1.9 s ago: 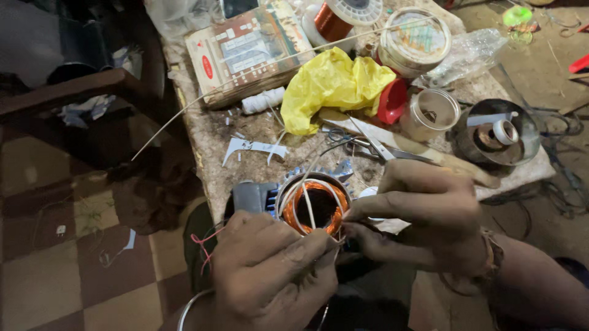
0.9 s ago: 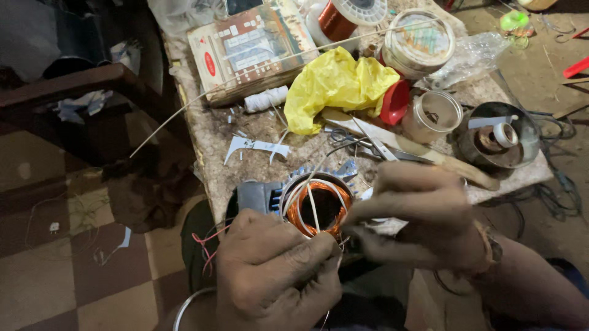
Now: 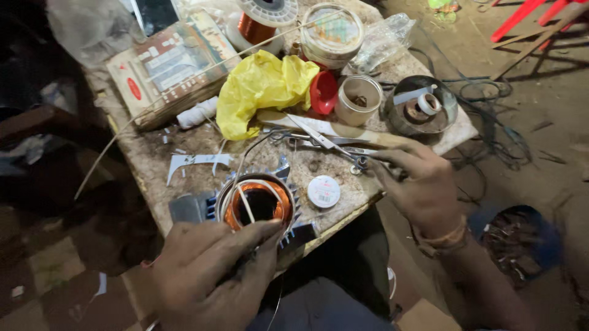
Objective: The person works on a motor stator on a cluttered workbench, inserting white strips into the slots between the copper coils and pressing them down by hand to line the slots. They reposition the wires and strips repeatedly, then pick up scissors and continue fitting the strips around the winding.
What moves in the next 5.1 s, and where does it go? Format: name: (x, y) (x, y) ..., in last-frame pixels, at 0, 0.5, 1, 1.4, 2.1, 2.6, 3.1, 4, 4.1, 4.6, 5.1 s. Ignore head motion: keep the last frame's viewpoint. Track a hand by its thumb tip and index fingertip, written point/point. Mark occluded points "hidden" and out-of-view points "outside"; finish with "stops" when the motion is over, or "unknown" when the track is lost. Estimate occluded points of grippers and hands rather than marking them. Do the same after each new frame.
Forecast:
blue-handled metal scissors: (327, 143) (348, 138) (403, 269) outside outside (335, 300) (332, 297) (348, 148) (347, 150) (323, 177) (323, 177)
left hand: (276, 241)/(268, 227) (291, 248)/(272, 224) outside outside outside (319, 276)/(309, 253) (316, 265)/(306, 248) (240, 269)/(228, 255) (226, 257)/(214, 242) (197, 222)/(186, 208) (215, 274)/(207, 242)
right hand: (372, 166)/(378, 153) (371, 158)/(376, 146) (446, 275)/(461, 267) outside outside outside/(347, 320) outside/(345, 320) (387, 164)/(395, 160) (391, 168)/(393, 164) (294, 287)/(267, 274) (308, 295)/(287, 284)

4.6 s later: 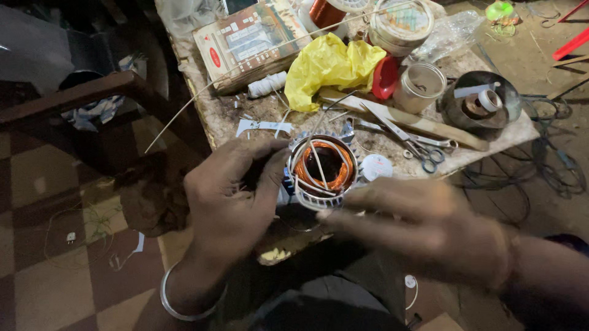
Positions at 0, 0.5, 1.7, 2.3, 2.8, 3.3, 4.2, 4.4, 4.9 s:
left hand: (289, 155)/(283, 141) (297, 202)/(298, 170) (293, 181)/(291, 164) (293, 180)/(283, 173) (292, 174)/(283, 166) (284, 176)/(282, 169) (284, 168)/(277, 161) (284, 171)/(276, 157) (270, 162)/(267, 154)
right hand: (362, 225)/(341, 208) (369, 239)/(355, 222) (323, 172)/(331, 158) (324, 171)/(334, 156) (308, 168)/(320, 158) (318, 173)/(321, 160) (311, 165)/(317, 152) (312, 165)/(314, 151) (299, 162)/(301, 150)

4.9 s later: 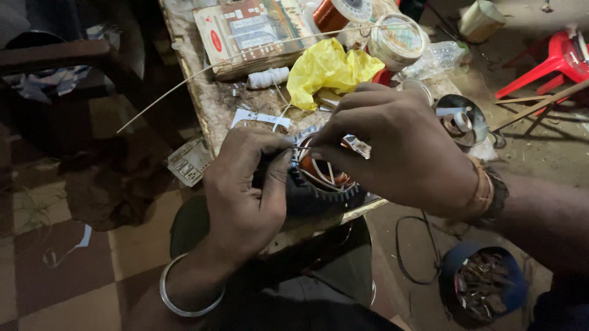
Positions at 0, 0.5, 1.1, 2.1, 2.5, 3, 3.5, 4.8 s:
blue motor stator with copper coils: (324, 171) (324, 171) (325, 167) (322, 161) (324, 160) (331, 161) (334, 149) (322, 157)
left hand: (287, 153)/(287, 144) (296, 162)/(296, 145) (287, 207)/(305, 184) (332, 213)/(319, 183) (328, 212)/(321, 179) (324, 207)/(318, 182) (321, 186)/(322, 166) (249, 182)/(248, 168)
right hand: (317, 156)/(319, 144) (330, 170)/(325, 153) (348, 170)/(332, 164) (331, 162)/(325, 149) (329, 160)/(321, 153) (332, 162)/(320, 153) (358, 176)/(349, 161) (339, 159)/(333, 140)

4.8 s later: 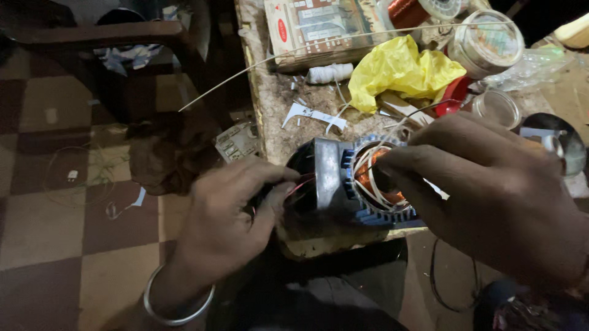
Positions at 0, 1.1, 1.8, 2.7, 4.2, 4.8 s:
blue motor stator with copper coils: (374, 178) (361, 178) (376, 174) (364, 172) (348, 171) (345, 171)
left hand: (290, 190)/(290, 176) (297, 207)/(290, 191) (234, 181)/(223, 176) (297, 171)/(302, 153) (262, 180)/(268, 171) (280, 183)/(285, 178)
right hand: (393, 182)/(390, 160) (371, 184)/(378, 165) (409, 180)/(399, 164) (387, 188)/(390, 165) (383, 183)/(386, 171) (381, 193)/(380, 173)

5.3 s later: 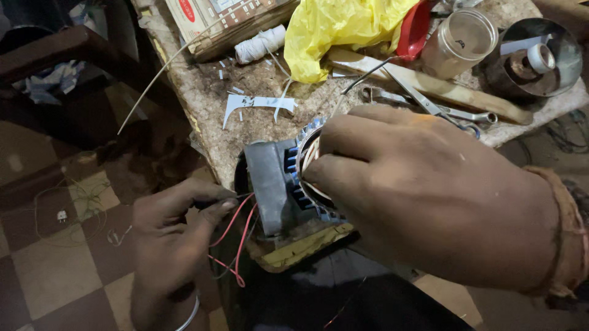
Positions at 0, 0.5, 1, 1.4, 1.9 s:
left hand: (225, 204)/(230, 198) (244, 207)/(246, 190) (248, 205)/(248, 201) (251, 197)/(250, 185) (248, 199)/(248, 185)
right hand: (349, 207)/(339, 180) (357, 192)/(353, 181) (342, 195)/(327, 178) (340, 193)/(334, 181) (330, 199)/(322, 181)

